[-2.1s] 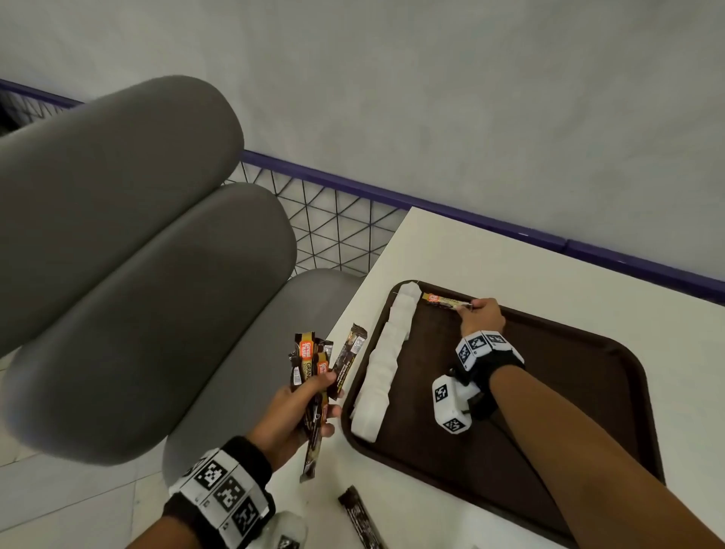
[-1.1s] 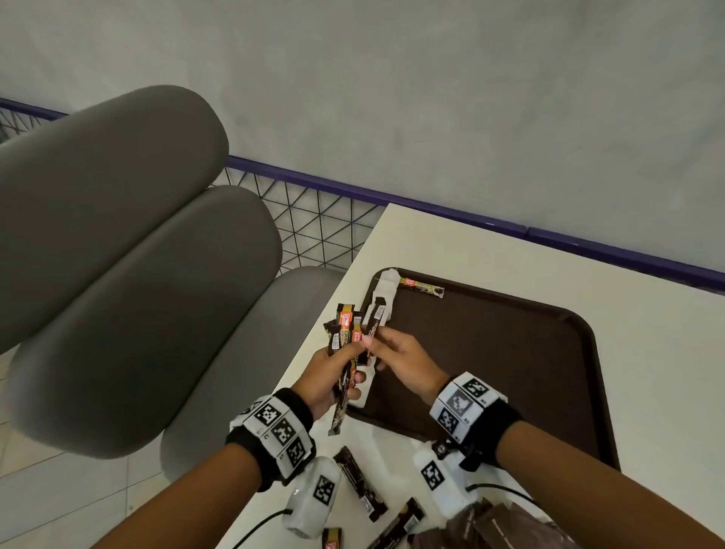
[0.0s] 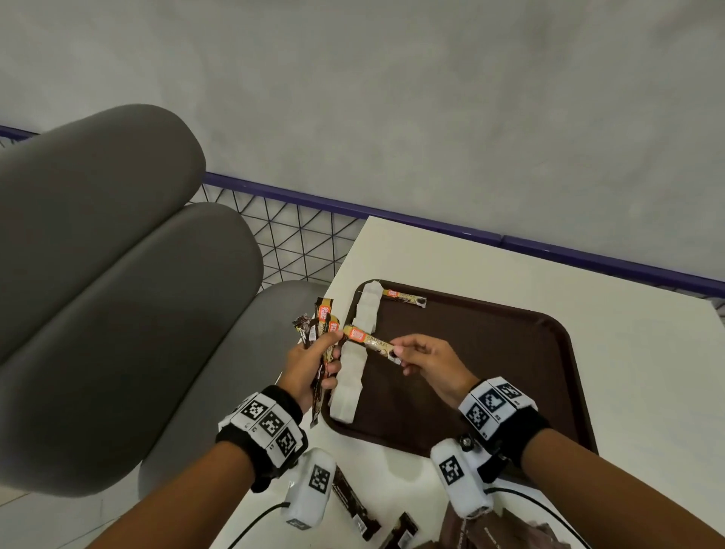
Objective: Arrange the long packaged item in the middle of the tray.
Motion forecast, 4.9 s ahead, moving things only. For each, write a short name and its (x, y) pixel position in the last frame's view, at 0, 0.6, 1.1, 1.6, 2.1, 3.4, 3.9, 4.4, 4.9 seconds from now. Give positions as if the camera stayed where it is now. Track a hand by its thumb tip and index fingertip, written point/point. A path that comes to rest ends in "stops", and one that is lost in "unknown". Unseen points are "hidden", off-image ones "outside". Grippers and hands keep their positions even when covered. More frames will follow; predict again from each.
yellow and brown coffee stick sachet: (373, 344) (401, 307) stops
yellow and brown coffee stick sachet: hidden hidden hidden hidden (334, 364) (365, 342) (387, 319) (405, 316) (401, 314)
bunch of coffee stick sachets: (321, 342) (282, 337) (281, 339) (300, 333) (298, 330) (316, 325) (330, 313) (302, 326) (307, 332)
left hand: (344, 333)/(342, 339) (302, 326)/(301, 327) (304, 326)/(301, 328) (319, 317)/(315, 322) (319, 318)/(318, 316) (340, 330)/(339, 329) (355, 317)/(350, 310) (324, 321)/(322, 319) (323, 328)/(326, 324)
right hand: (395, 350)/(389, 344) (423, 306)/(421, 305) (417, 308)/(430, 301) (347, 355)/(350, 343) (333, 374)/(338, 358) (395, 337)/(385, 347) (411, 326)/(408, 325) (427, 321)/(426, 321) (418, 317)/(428, 316)

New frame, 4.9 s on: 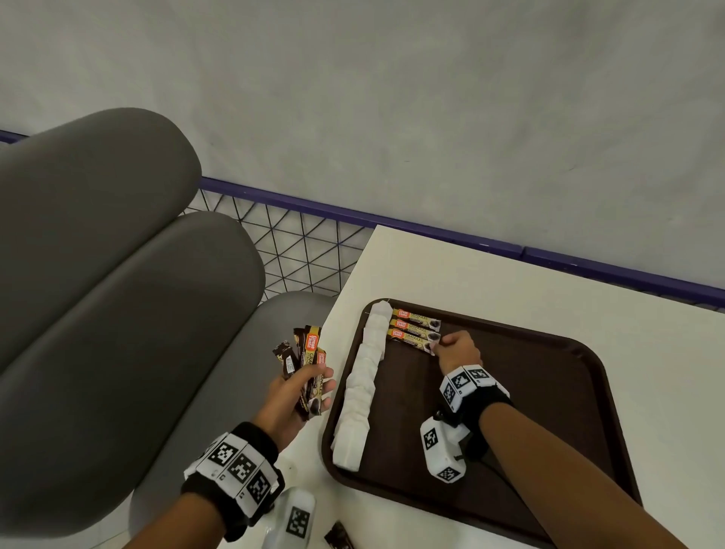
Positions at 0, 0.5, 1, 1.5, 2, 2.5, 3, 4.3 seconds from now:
yellow and brown coffee stick sachet: hidden (338, 378) (363, 375) (427, 358) (411, 354) stops
bunch of coffee stick sachets: (307, 368) (322, 369) (331, 376) (313, 379) (303, 381) (308, 384) (323, 382) (315, 383)
left hand: (325, 364)/(328, 358) (343, 362)/(347, 355) (357, 370)/(363, 357) (341, 371)/(340, 369) (329, 375)/(331, 368) (332, 377)/(335, 367) (346, 375)/(348, 363) (349, 375)/(342, 375)
right hand: (431, 343)/(443, 342) (391, 355)/(396, 354) (361, 396)/(373, 393) (444, 365)/(445, 361) (434, 357)/(433, 354) (435, 358)/(441, 351) (386, 361)/(382, 360) (377, 393)/(383, 384)

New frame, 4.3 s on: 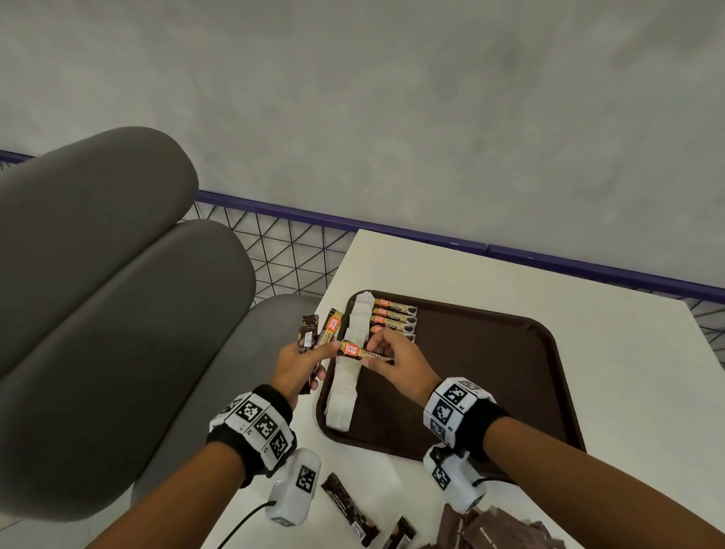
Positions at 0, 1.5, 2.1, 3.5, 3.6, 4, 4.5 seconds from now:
yellow and brown coffee stick sachet: (365, 353) (391, 343) stops
yellow and brown coffee stick sachet: (328, 333) (305, 344) (321, 346) (365, 352) (372, 349) (399, 354) (389, 352)
bunch of coffee stick sachets: (310, 351) (291, 360) (304, 358) (320, 349) (318, 349) (300, 357) (292, 362)
left hand: (339, 343)/(333, 345) (310, 341)/(311, 343) (326, 340)/(328, 341) (344, 339)/(343, 343) (342, 336)/(342, 340) (316, 342)/(316, 343) (307, 350)/(306, 349)
right hand: (363, 358)/(367, 350) (414, 343)/(417, 352) (391, 339)/(399, 341) (381, 355)/(379, 348) (392, 353)/(389, 348) (417, 357)/(422, 354) (407, 353)/(412, 354)

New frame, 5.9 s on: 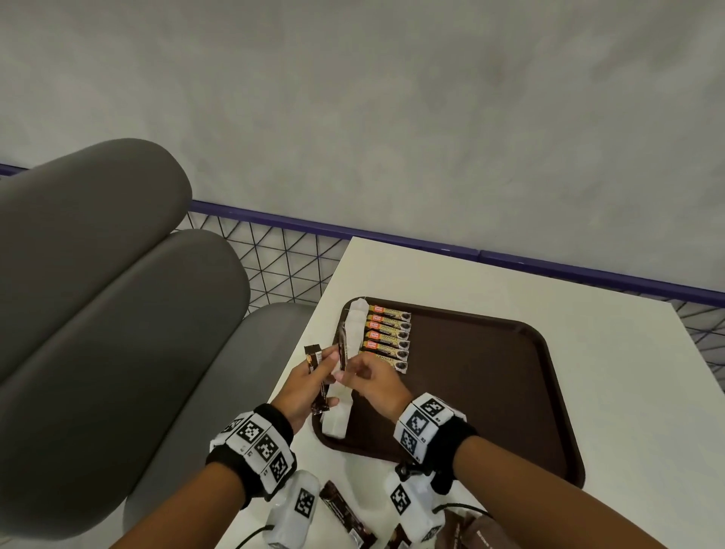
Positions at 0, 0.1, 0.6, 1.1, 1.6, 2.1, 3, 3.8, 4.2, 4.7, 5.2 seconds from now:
yellow and brown coffee stick sachet: (342, 346) (347, 352) (360, 364) (371, 342) (396, 370) (381, 367) stops
yellow and brown coffee stick sachet: hidden hidden (308, 369) (326, 374) (296, 384) (284, 390) (309, 367) (338, 371) (348, 375) (387, 383) (381, 381)
left hand: (336, 350)/(346, 346) (328, 344)/(337, 346) (338, 355)/(339, 358) (354, 362)/(357, 360) (320, 359)/(318, 366) (305, 366)/(304, 371) (316, 348)/(329, 365) (331, 373)/(333, 363) (342, 373)/(346, 365) (309, 369)/(303, 357) (307, 394)/(308, 385)
right hand: (334, 373)/(344, 372) (342, 376)/(359, 368) (363, 375)/(369, 358) (358, 363)/(367, 360) (419, 372)/(407, 366) (401, 371)/(407, 369) (379, 358)/(378, 366) (362, 373)/(361, 367) (371, 373)/(369, 368) (410, 381)/(408, 381) (404, 379)/(410, 375)

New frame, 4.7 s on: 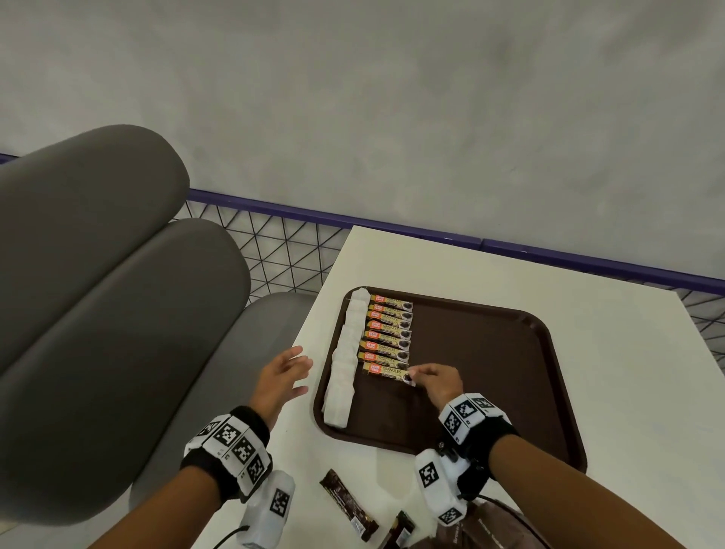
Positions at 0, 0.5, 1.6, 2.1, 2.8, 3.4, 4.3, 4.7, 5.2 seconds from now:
dark brown coffee stick sachet: (349, 505) (349, 505) (349, 505) (349, 505) (349, 505) (328, 470) (323, 429) (335, 425) (338, 416)
yellow and brown coffee stick sachet: hidden hidden outside outside (352, 490) (316, 473) (334, 432) (345, 431) (349, 426)
dark brown coffee stick sachet: (398, 532) (398, 532) (398, 532) (380, 546) outside outside (393, 438) (378, 456) (396, 450)
yellow and brown coffee stick sachet: hidden hidden outside outside outside outside (388, 454) (365, 457) (354, 467)
left hand: (310, 359)/(304, 347) (308, 384)/(309, 375) (309, 502)/(320, 507) outside (342, 495)/(357, 456) (315, 483)/(312, 475) (352, 435)/(350, 447) (368, 437)/(377, 446) (345, 442)/(358, 448)
right hand: (411, 370)/(410, 371) (406, 369)/(412, 365) (411, 452)/(401, 449) (392, 539)/(376, 519) outside outside (381, 441)/(389, 439) (368, 472)/(371, 455) (406, 452)/(393, 434)

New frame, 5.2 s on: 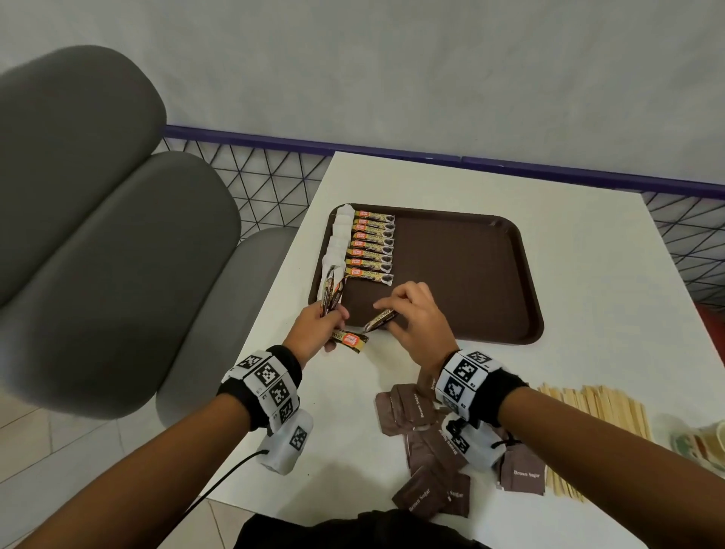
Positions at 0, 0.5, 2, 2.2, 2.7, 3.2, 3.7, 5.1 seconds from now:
dark brown coffee stick sachet: (328, 292) (356, 299) (311, 267) (293, 272) (271, 280) (277, 283) (310, 276) (289, 290)
yellow and brown coffee stick sachet: (338, 295) (368, 297) (318, 265) (301, 267) (280, 275) (289, 278) (319, 273) (298, 286)
dark brown coffee stick sachet: (381, 319) (389, 317) (367, 276) (380, 275) (372, 283) (368, 284) stops
yellow and brown coffee stick sachet: (347, 338) (355, 334) (332, 303) (327, 298) (308, 296) (312, 299) (339, 298) (373, 298)
left hand: (337, 316)/(347, 316) (376, 313)/(378, 322) (333, 275)/(334, 285) (315, 281)/(322, 289) (294, 288)/(301, 288) (295, 298)/(300, 291) (320, 292)/(326, 284) (303, 301)/(309, 296)
right hand: (388, 318)/(377, 304) (389, 315)/(379, 288) (388, 284)/(385, 285) (399, 279)/(399, 283) (396, 280)/(397, 286) (388, 281)/(394, 291) (367, 278)/(363, 285) (391, 294)/(386, 290)

